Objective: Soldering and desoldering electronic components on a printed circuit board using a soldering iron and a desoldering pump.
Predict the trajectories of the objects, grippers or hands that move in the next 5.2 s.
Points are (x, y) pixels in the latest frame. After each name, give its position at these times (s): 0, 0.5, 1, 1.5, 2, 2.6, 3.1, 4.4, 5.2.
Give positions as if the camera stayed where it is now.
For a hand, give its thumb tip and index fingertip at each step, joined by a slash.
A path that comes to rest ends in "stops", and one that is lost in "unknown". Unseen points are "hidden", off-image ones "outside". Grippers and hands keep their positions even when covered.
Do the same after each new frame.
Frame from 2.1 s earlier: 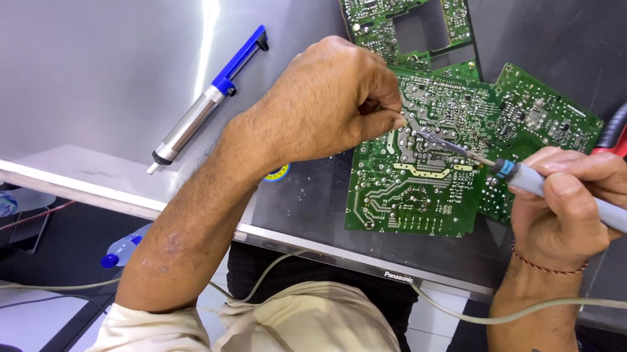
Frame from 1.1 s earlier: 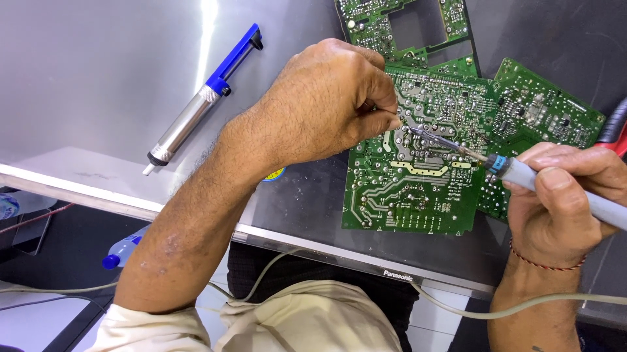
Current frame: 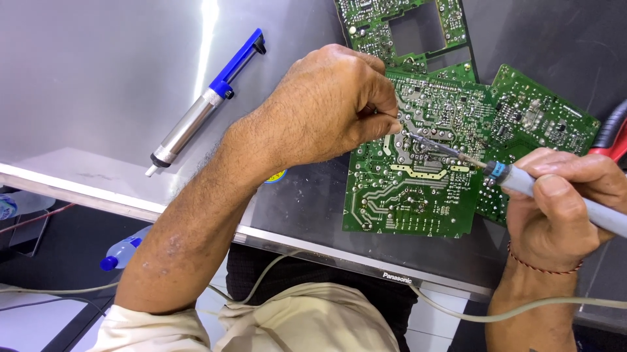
thin solder wire: (398, 119) (397, 120) (399, 110) (395, 103) (395, 103) (397, 111) stops
left hand: (399, 126)/(386, 128) (397, 126)/(385, 127) (401, 119)/(386, 118) (397, 109)/(378, 112) (397, 110)/(379, 112) (401, 120)/(385, 116) (403, 123)/(392, 117) stops
right hand: (547, 180)/(548, 175) (541, 177)/(543, 174) (529, 186)/(537, 176) (530, 184)/(542, 184) (534, 177)/(541, 177) (533, 183)/(541, 182) (531, 183)/(542, 180) (536, 177)/(538, 174) (535, 186)/(541, 179)

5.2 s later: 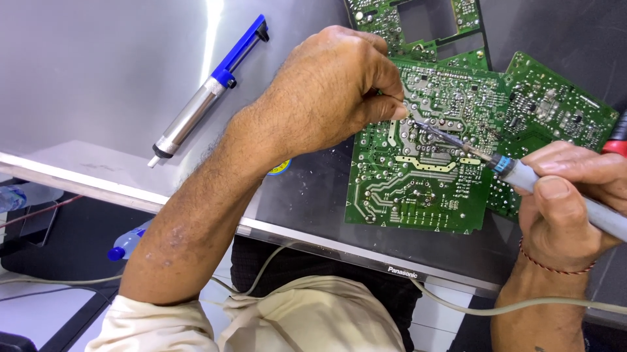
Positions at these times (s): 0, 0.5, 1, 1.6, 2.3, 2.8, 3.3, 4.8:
grey-handled soldering iron: (521, 175) (520, 181) (480, 211) (479, 213) (484, 211) (483, 210) (484, 210) (527, 179)
thin solder wire: (405, 106) (404, 104) (402, 100) (405, 96) (406, 86) stops
left hand: (409, 114)/(398, 106) (410, 114)/(395, 108) (407, 109)/(371, 112) (410, 104)/(376, 107) (410, 95)/(383, 92) stops
right hand: (548, 180)/(554, 173) (543, 186)/(557, 183) (474, 230)/(493, 221) (477, 236)/(495, 222) (486, 231)/(504, 220) (487, 230)/(505, 218) (489, 229)/(509, 219) (552, 176)/(552, 185)

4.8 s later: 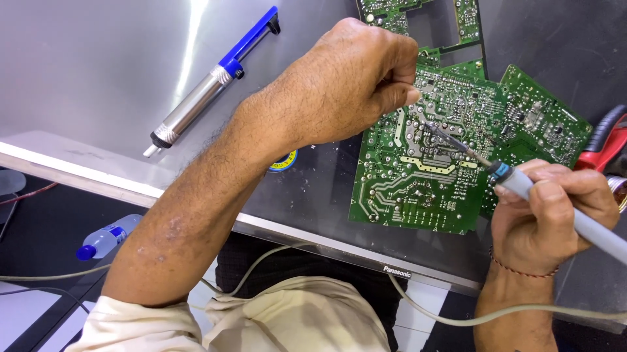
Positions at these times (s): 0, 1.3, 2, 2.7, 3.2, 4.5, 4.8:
grey-handled soldering iron: (518, 183) (532, 137) (534, 137) (535, 138) stops
thin solder wire: (416, 88) (416, 89) (416, 88) (415, 97) (412, 108) stops
left hand: (417, 94)/(395, 93) (417, 95)/(396, 93) (417, 96)/(394, 93) (419, 107)/(396, 105) (415, 116)/(398, 115) (410, 113)/(392, 118) (413, 114)/(392, 118)
right hand: (541, 180)/(540, 189) (557, 127)/(547, 132) (557, 127)/(549, 129) (561, 131)/(555, 131) stops

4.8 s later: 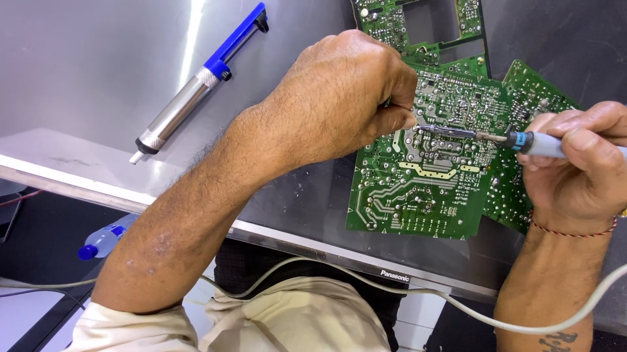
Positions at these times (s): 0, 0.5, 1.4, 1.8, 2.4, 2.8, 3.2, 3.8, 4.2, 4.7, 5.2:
grey-handled soldering iron: (539, 144) (537, 146) (535, 169) (535, 163) (535, 164) (534, 171) (528, 165) (527, 161) (524, 164) (523, 163) (520, 185)
thin solder wire: (412, 112) (412, 112) (412, 109) (412, 110) (413, 106) (413, 106) (339, 63) (317, 31) (300, 69) stops
left hand: (412, 117)/(390, 122) (413, 117)/(391, 120) (414, 118)/(388, 120) (413, 116)/(397, 119) (415, 113)/(394, 116) (414, 115)/(390, 116) (388, 96)/(359, 94) (322, 61)/(310, 32) (377, 116)/(357, 119) (363, 175)/(354, 134) (362, 180)/(359, 133)
right hand: (570, 138)/(565, 133) (567, 140)/(566, 134) (549, 192)/(563, 172) (561, 181)/(560, 159) (555, 187)/(562, 163) (548, 200)/(560, 173) (543, 188)/(555, 163) (538, 178)/(551, 156) (542, 180)/(550, 155) (545, 176)/(545, 154) (542, 201)/(553, 186)

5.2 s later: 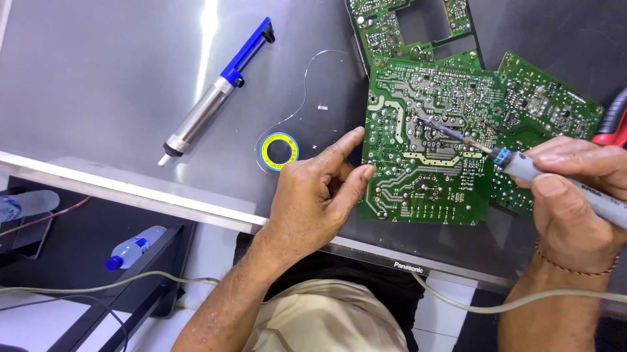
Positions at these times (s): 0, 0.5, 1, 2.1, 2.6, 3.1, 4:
grey-handled soldering iron: (521, 167) (522, 172) (511, 187) (455, 212) (462, 212) (476, 209) (479, 207)
right hand: (544, 179)/(553, 165) (545, 186)/(554, 174) (525, 198)/(542, 190) (451, 226)/(464, 221) (458, 227)/(476, 220) (479, 223)/(495, 218) (483, 224)/(499, 217)

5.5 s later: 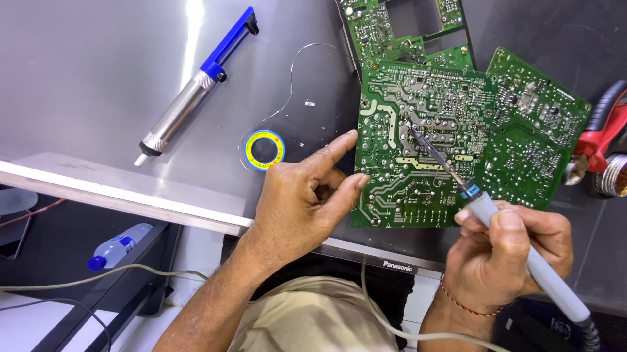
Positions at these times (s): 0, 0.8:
left hand: (362, 182)/(356, 133) (356, 207)/(345, 159)

